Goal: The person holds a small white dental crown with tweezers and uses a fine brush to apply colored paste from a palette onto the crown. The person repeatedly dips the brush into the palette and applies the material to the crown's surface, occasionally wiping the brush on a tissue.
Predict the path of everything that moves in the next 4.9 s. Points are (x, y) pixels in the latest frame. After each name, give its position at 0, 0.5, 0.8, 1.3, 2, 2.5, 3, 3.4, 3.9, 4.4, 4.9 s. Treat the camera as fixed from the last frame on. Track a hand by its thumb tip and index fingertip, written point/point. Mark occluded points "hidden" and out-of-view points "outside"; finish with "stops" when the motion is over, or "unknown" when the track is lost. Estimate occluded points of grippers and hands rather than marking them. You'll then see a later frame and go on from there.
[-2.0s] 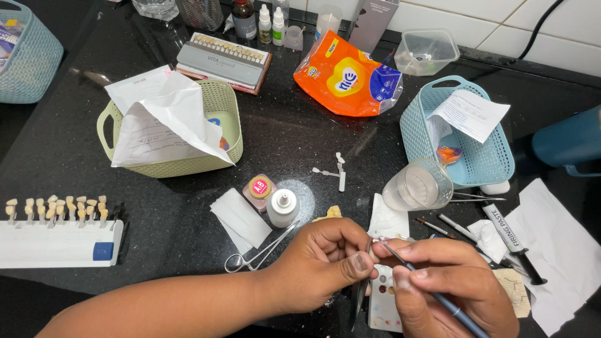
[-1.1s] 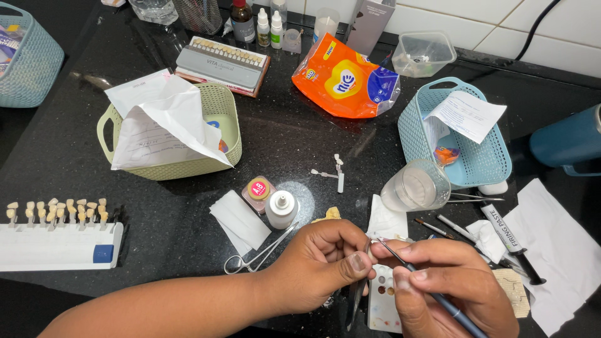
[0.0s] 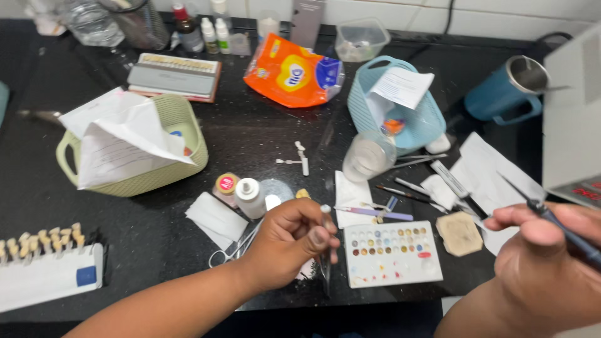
fine brush with dark blue handle: (559, 225) (565, 270) (513, 239) (475, 261) (458, 249) (585, 254) (567, 246) (586, 262) (534, 295) (411, 239) (393, 235)
metal tweezers: (325, 253) (322, 257) (320, 282) (323, 287) (328, 285) (330, 273) (327, 272) (335, 273) (321, 253) (328, 256) (327, 250)
small white dental crown: (325, 208) (321, 220) (333, 262) (329, 253) (332, 256) (331, 255) (326, 248) (337, 251) (324, 200) (320, 198) (324, 202)
left hand: (322, 233)/(325, 233) (318, 248)/(320, 236) (323, 287)/(327, 276) (321, 280)/(327, 266) (326, 282)/(327, 271) (329, 282)/(329, 267) (326, 273)/(326, 263) (333, 276)/(335, 263) (317, 228)/(325, 222) (321, 225)/(325, 223) (322, 229)/(328, 229)
right hand: (533, 220)/(544, 215) (513, 237)/(523, 232) (460, 220)/(462, 210) (444, 251)/(454, 246) (427, 241)/(435, 239) (573, 234)/(580, 241) (547, 231)/(558, 233) (567, 251)/(584, 249) (552, 292)/(541, 276) (364, 227)/(373, 214) (358, 225)/(367, 215)

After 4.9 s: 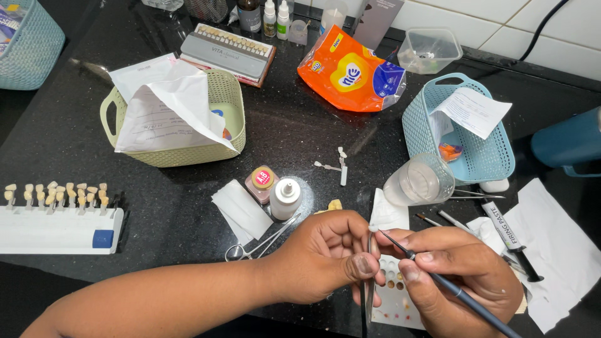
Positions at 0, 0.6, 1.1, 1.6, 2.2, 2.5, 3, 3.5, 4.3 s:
fine brush with dark blue handle: (451, 285) (448, 289) (448, 291) (450, 293) (451, 295) (464, 290) stops
right hand: (409, 262)/(423, 256) (409, 266)/(420, 258) (408, 273)/(419, 261) (415, 276)/(423, 268) (414, 275)/(421, 268) (424, 270)/(436, 263) (415, 267)/(426, 258) (420, 269)/(430, 264) (419, 269)/(427, 264)

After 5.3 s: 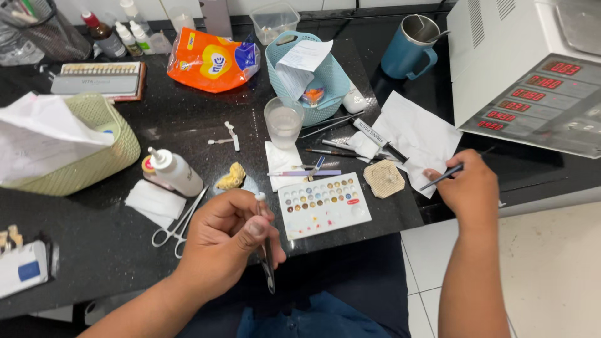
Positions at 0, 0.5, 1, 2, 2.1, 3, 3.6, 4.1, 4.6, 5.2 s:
fine brush with dark blue handle: (455, 169) (510, 174) (500, 216) outside outside outside outside outside outside outside
metal tweezers: (266, 246) (267, 329) outside outside outside outside outside outside outside outside
small white dental crown: (260, 196) (265, 276) (309, 298) outside outside outside outside outside outside outside
large white tissue: (418, 136) (460, 149) (443, 189) outside outside outside outside outside outside outside
left hand: (258, 228)/(263, 225) (266, 301)/(271, 297) (303, 326)/(308, 319) outside outside outside outside outside outside outside
right hand: (432, 170)/(455, 169) (493, 159)/(517, 164) unknown

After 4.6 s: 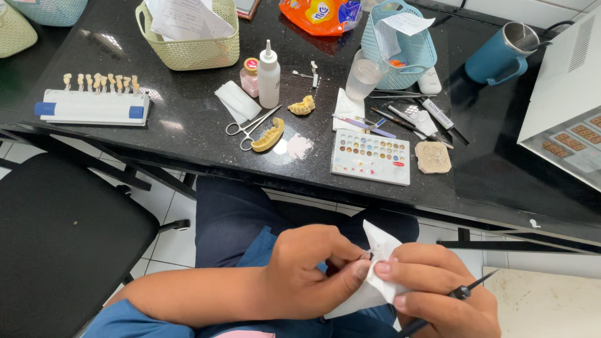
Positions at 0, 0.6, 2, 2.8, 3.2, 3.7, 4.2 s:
fine brush with dark blue handle: (437, 309) (438, 301) (423, 299) (444, 300) (454, 294) (431, 279) (436, 280)
small white dental crown: (375, 251) (381, 246) (375, 240) (376, 242) (373, 234) stops
large white tissue: (376, 270) (383, 257) (380, 252) (388, 257) (389, 265) (381, 255) (388, 256)
left hand: (363, 264)/(357, 259) (363, 262)/(366, 263) (365, 253)/(370, 241) (368, 256)/(372, 245) (359, 249)/(373, 261) (356, 249)/(364, 269) (360, 251)/(370, 268)
right hand: (385, 299)/(409, 293) (380, 288)/(409, 282) (375, 293)/(395, 282) (385, 297)/(407, 288) (399, 297)/(422, 291) (380, 276)/(406, 275) (387, 273)/(412, 276)

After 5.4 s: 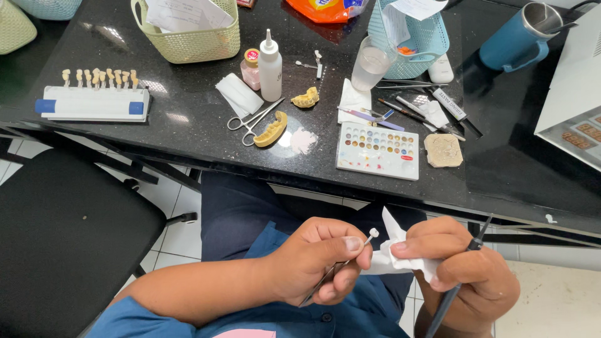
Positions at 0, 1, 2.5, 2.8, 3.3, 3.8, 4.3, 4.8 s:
fine brush with dark blue handle: (457, 280) (563, 138) (488, 167) (479, 170) (474, 168) (474, 168) (474, 168) (486, 130)
metal tweezers: (336, 270) (332, 106) (317, 93) (318, 93) (317, 98) (315, 99) (318, 100) (324, 90)
small white dental crown: (374, 232) (344, 83) (319, 81) (317, 81) (314, 85) (312, 87) (315, 85) (336, 73)
large white tissue: (399, 252) (508, 161) stops
left hand: (356, 240)/(360, 263) (335, 100)/(346, 108) (317, 96)/(329, 92) (313, 98)/(325, 88) (314, 97)/(326, 97) (312, 99)/(323, 100) (310, 100)/(323, 93) (330, 91)/(341, 90)
right hand: (405, 263)/(437, 271) (533, 131)/(518, 130) (456, 156)/(464, 154) (445, 161)/(453, 156) (441, 157)/(448, 154) (441, 157)/(449, 154) (442, 159)/(448, 156) (465, 129)/(470, 120)

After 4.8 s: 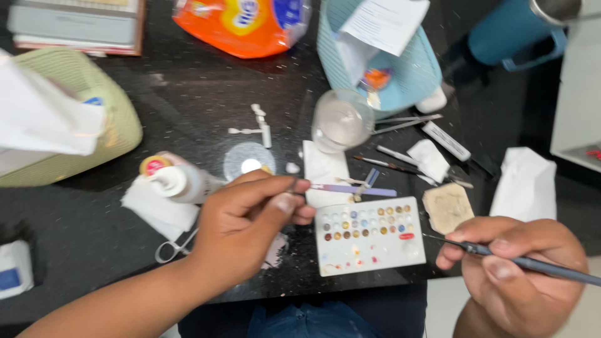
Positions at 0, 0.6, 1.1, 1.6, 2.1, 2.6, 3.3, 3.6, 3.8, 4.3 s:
fine brush with dark blue handle: (526, 263) (377, 240) (364, 248) (365, 254) (364, 257) (363, 255) (356, 256) (352, 255) (353, 252) (356, 247)
metal tweezers: (280, 199) (278, 220) (281, 227) (284, 232) stops
small white dental crown: (292, 168) (288, 179) (296, 193) stops
left hand: (289, 203)/(304, 191) (288, 217)/(296, 213) (295, 224)/(296, 222) (302, 228)/(298, 228) (302, 229)/(298, 228) (302, 227)/(300, 227) (297, 226)/(295, 223) (298, 224)/(293, 221) (297, 224)/(293, 221) (299, 225)/(303, 224)
right hand: (491, 252)/(497, 238) (329, 224)/(352, 211) (327, 239)/(351, 227) (324, 245)/(346, 236) (322, 248)/(344, 239) (317, 245)/(341, 238) (315, 248)/(336, 239) (312, 248)/(331, 240) (314, 248)/(334, 238) (315, 242)/(336, 234)

